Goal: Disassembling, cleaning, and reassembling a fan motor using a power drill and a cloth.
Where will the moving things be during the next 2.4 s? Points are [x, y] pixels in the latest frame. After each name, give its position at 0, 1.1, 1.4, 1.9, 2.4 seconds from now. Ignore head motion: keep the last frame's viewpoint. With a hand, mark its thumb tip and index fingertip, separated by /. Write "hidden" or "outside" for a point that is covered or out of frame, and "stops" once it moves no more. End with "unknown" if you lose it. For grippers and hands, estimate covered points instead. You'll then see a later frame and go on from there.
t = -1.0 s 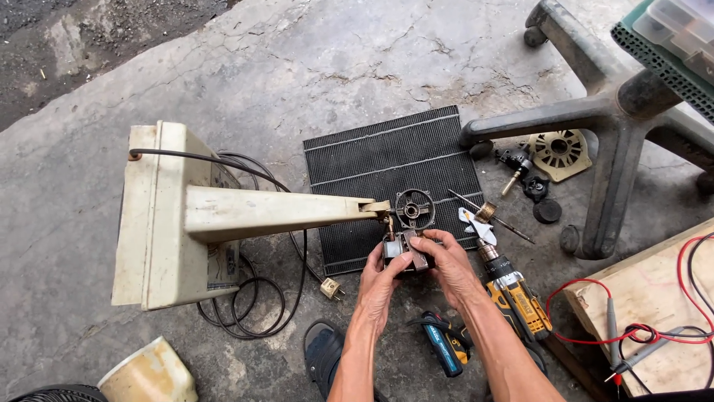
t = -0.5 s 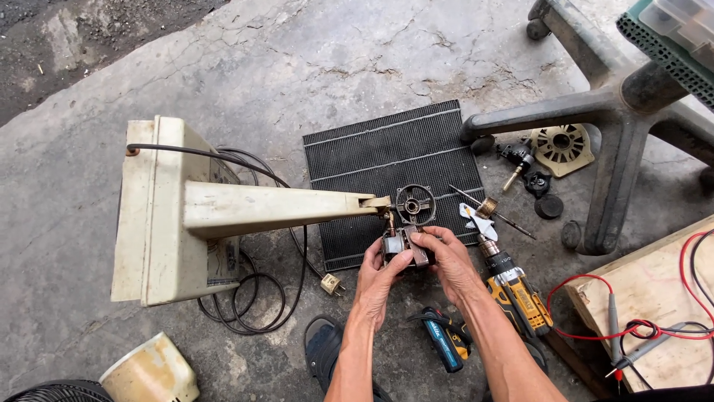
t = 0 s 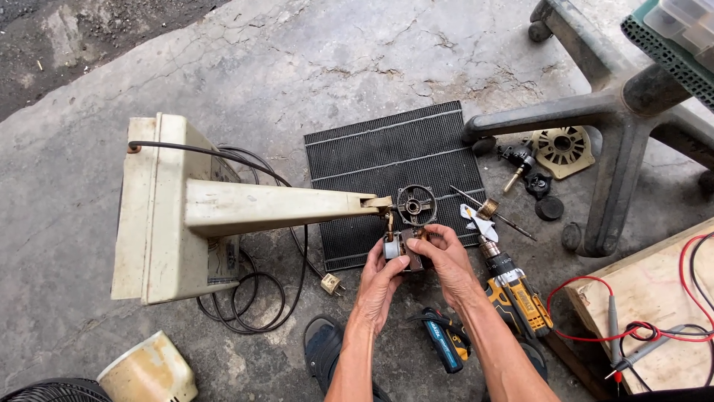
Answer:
left hand: [409, 257]/[388, 239] [391, 239]/[382, 222] [390, 238]/[385, 221] [385, 232]/[372, 229] [399, 235]/[395, 227]

